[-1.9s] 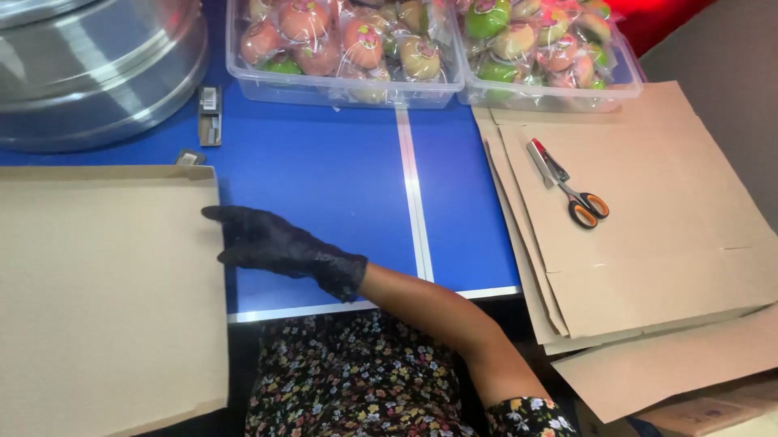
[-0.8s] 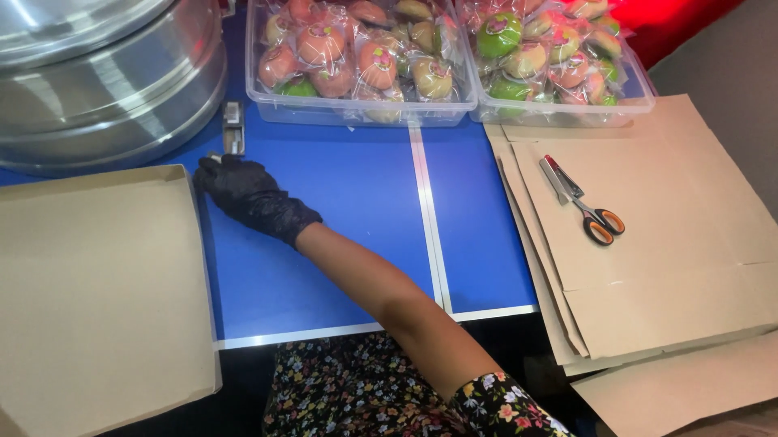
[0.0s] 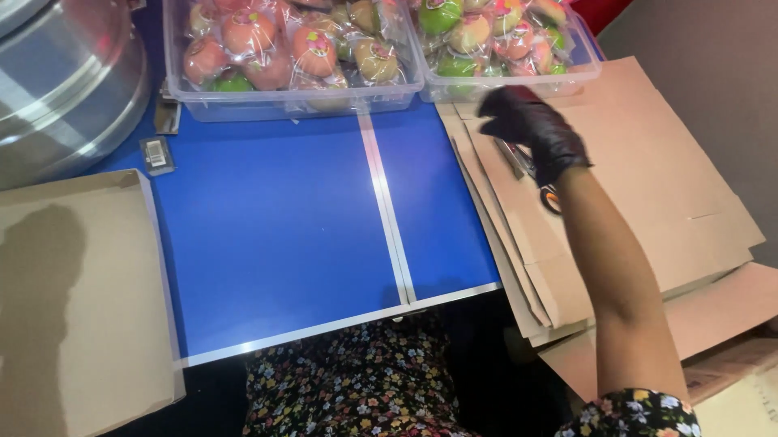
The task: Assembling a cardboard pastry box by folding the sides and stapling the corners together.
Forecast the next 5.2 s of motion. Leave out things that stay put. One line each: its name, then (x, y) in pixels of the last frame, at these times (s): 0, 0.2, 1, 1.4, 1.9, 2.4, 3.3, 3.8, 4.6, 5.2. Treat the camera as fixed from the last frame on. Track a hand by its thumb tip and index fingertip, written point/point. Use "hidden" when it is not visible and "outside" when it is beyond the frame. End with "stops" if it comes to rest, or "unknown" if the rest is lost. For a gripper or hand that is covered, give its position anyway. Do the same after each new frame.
brown and white cardboard box blank: (620, 200) (620, 200) (609, 201) (610, 204) (605, 203) (608, 196) (598, 203) (554, 239) (517, 223) (487, 254)
orange and black scissors: (547, 194) (547, 194) (547, 194) (547, 194) (586, 203) (594, 199) (571, 233) (555, 257) (500, 223) (586, 182)
small metal stapler: (513, 158) (513, 158) (576, 150) (580, 157) (575, 157) (579, 158) (601, 177) (601, 177) (502, 196) hidden
right hand: (480, 133)/(476, 111) (502, 165)/(513, 139) (569, 167)/(577, 158) (552, 181)/(577, 146) (571, 204)/(568, 169) (570, 180)/(572, 158) (506, 80)/(496, 70) (502, 88)/(495, 69) (503, 255)/(490, 223) (582, 207)/(580, 179)

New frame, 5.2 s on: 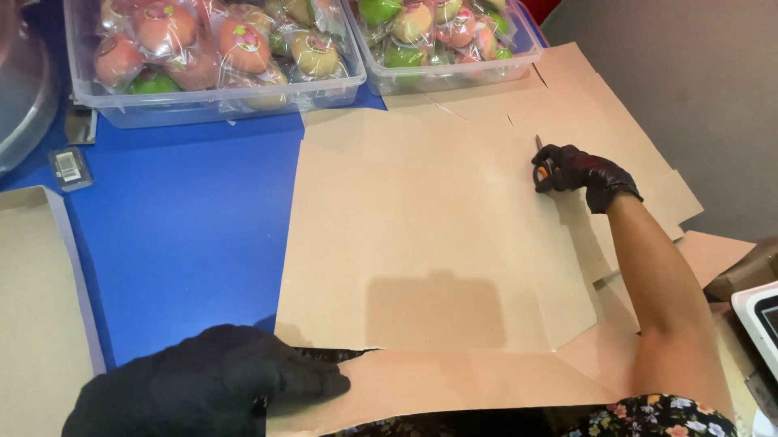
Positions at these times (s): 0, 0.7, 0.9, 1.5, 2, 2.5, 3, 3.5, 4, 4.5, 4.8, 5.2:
brown and white cardboard box blank: (432, 255) (436, 252) (419, 263) (329, 278) (368, 262) (331, 263) (311, 267) (303, 267) (300, 268) (308, 271) stops
orange and black scissors: (542, 168) (532, 135) (504, 133) (409, 125) (488, 122) (473, 119) stops
left hand: (257, 393)/(341, 353) (329, 197)/(301, 152) (296, 214)/(269, 153) (180, 201)/(174, 170) (273, 174)/(267, 149) (249, 195)/(245, 167) (270, 196)/(259, 161) (270, 190)/(259, 160) (270, 193)/(258, 160) (273, 194)/(262, 162) (273, 193)/(260, 161) (320, 213)/(321, 184)
right hand: (540, 192)/(537, 164) (502, 154)/(510, 121) (488, 158)/(491, 118) (404, 142)/(414, 107) (478, 135)/(498, 111) (422, 144)/(408, 119) (392, 174)/(341, 126) (437, 97)/(439, 82) (447, 124)/(448, 119) (357, 136)/(348, 112) (317, 163)/(311, 132) (337, 162)/(338, 126)

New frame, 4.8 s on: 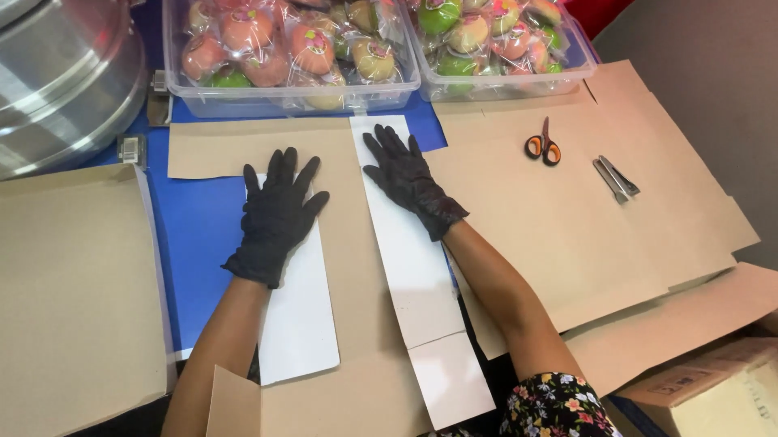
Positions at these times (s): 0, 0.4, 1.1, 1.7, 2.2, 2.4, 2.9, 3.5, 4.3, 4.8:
left hand: (326, 194)/(316, 162) (371, 217)/(372, 189) (366, 221)/(370, 187) (438, 242)/(444, 227) (419, 236)/(423, 232) (436, 237)/(441, 218) (446, 299)/(461, 297) (335, 174)/(327, 143) (311, 161)/(313, 136) (209, 158)/(171, 134)
right hand: (366, 168)/(363, 138) (389, 169)/(393, 134) (424, 107)/(428, 80) (360, 158)/(340, 138) (362, 160)/(343, 138) (371, 151)/(354, 129) (374, 153)/(354, 127) (334, 170)/(325, 143) (323, 169)/(326, 137) (315, 178)/(316, 144)

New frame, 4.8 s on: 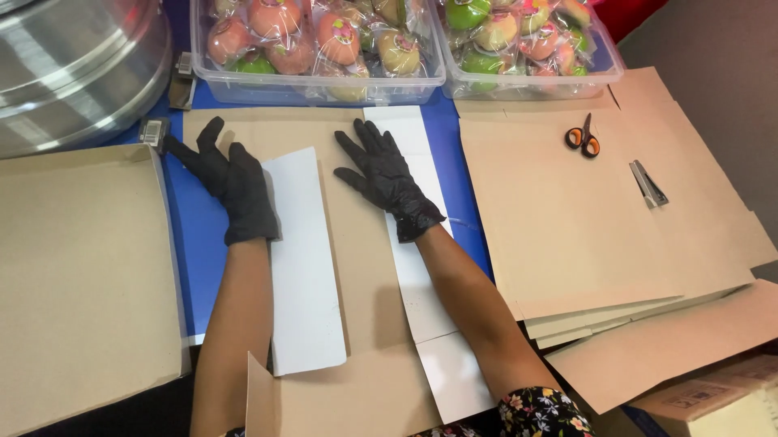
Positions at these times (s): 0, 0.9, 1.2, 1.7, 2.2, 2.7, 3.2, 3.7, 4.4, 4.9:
left hand: (229, 144)/(194, 118) (224, 146)/(157, 152) (197, 132)/(159, 142) (254, 133)/(240, 124) (315, 159)/(312, 129) (287, 151)/(260, 110) (273, 143)/(226, 125) (272, 148)/(244, 131) (287, 133)/(242, 106) (280, 141)/(248, 122)
right hand: (334, 170)/(336, 134) (308, 215)/(293, 182) (314, 215)/(300, 176) (313, 230)/(298, 187) (389, 148)/(385, 126) (388, 137)/(422, 90) (402, 142)/(411, 126) (410, 110)/(465, 69) (374, 153)/(374, 120) (364, 159)/(442, 80)

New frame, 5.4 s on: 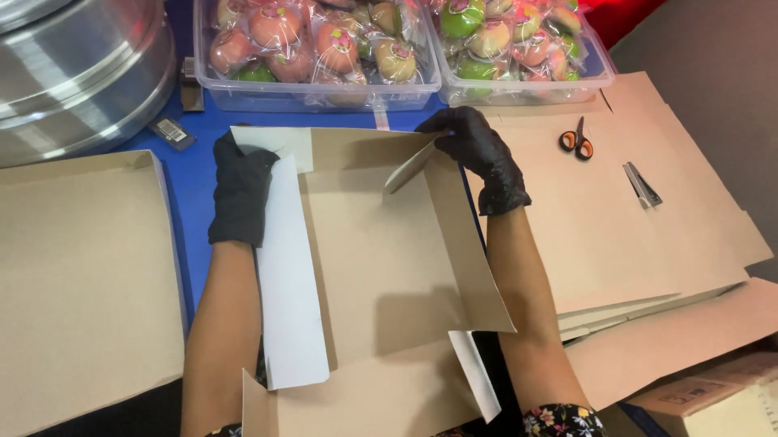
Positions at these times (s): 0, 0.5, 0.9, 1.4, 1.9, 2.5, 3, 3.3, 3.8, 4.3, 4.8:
brown and white cardboard box blank: (367, 273) (373, 283) (379, 280) (383, 281) (369, 269) (366, 267) (357, 257) (361, 256) (357, 252) (362, 259) (356, 275)
left hand: (271, 149)/(244, 136) (298, 159)/(281, 132) (294, 160)/(285, 114) (328, 161)/(319, 149) (287, 135)/(263, 119) (292, 167)/(279, 152) (276, 151)/(266, 132) (277, 152)/(275, 140) (275, 144)/(259, 134) (276, 148)/(280, 145) (245, 133)/(246, 125)
right hand: (431, 144)/(416, 121) (335, 166)/(325, 125) (339, 148)/(339, 128) (357, 157)/(346, 122) (405, 167)/(437, 82) (392, 151)/(408, 132) (394, 141)/(406, 113) (410, 153)/(446, 119) (388, 152)/(397, 139) (383, 148)/(381, 125) (372, 161)/(380, 154)

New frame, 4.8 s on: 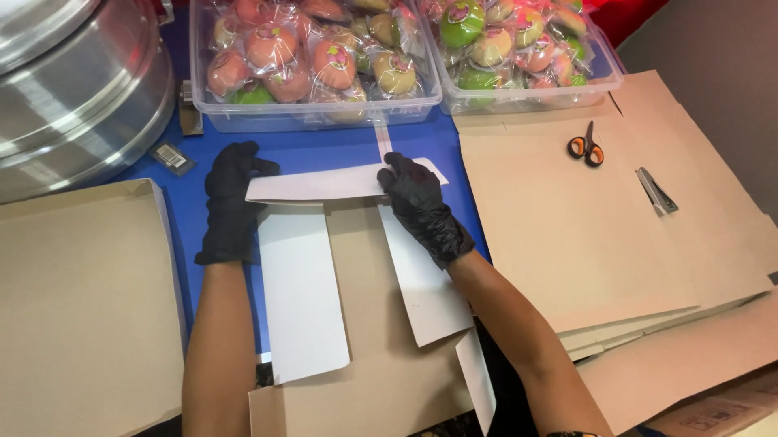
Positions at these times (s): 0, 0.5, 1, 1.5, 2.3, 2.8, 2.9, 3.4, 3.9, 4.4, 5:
brown and white cardboard box blank: (362, 291) (363, 282) (361, 293) (364, 281) (359, 282) (363, 274) (367, 274) (356, 278) (358, 280) (352, 274) (356, 274)
left hand: (245, 152)/(247, 143) (254, 169)/(256, 171) (313, 173)/(310, 148) (331, 185)/(328, 155) (345, 187)/(339, 154) (338, 193)/(339, 158) (338, 198)/(335, 164) (324, 181)/(318, 150) (322, 191)/(308, 157) (309, 182)/(297, 146) (323, 189)/(313, 153)
right hand: (375, 174)/(384, 166) (394, 191)/(372, 164) (362, 230)/(361, 180) (325, 199)/(333, 153) (349, 199)/(344, 160) (348, 180)/(370, 133) (349, 177)/(369, 134) (321, 177)/(318, 138) (327, 189)/(333, 144) (309, 169)/(304, 127) (323, 172)/(326, 127)

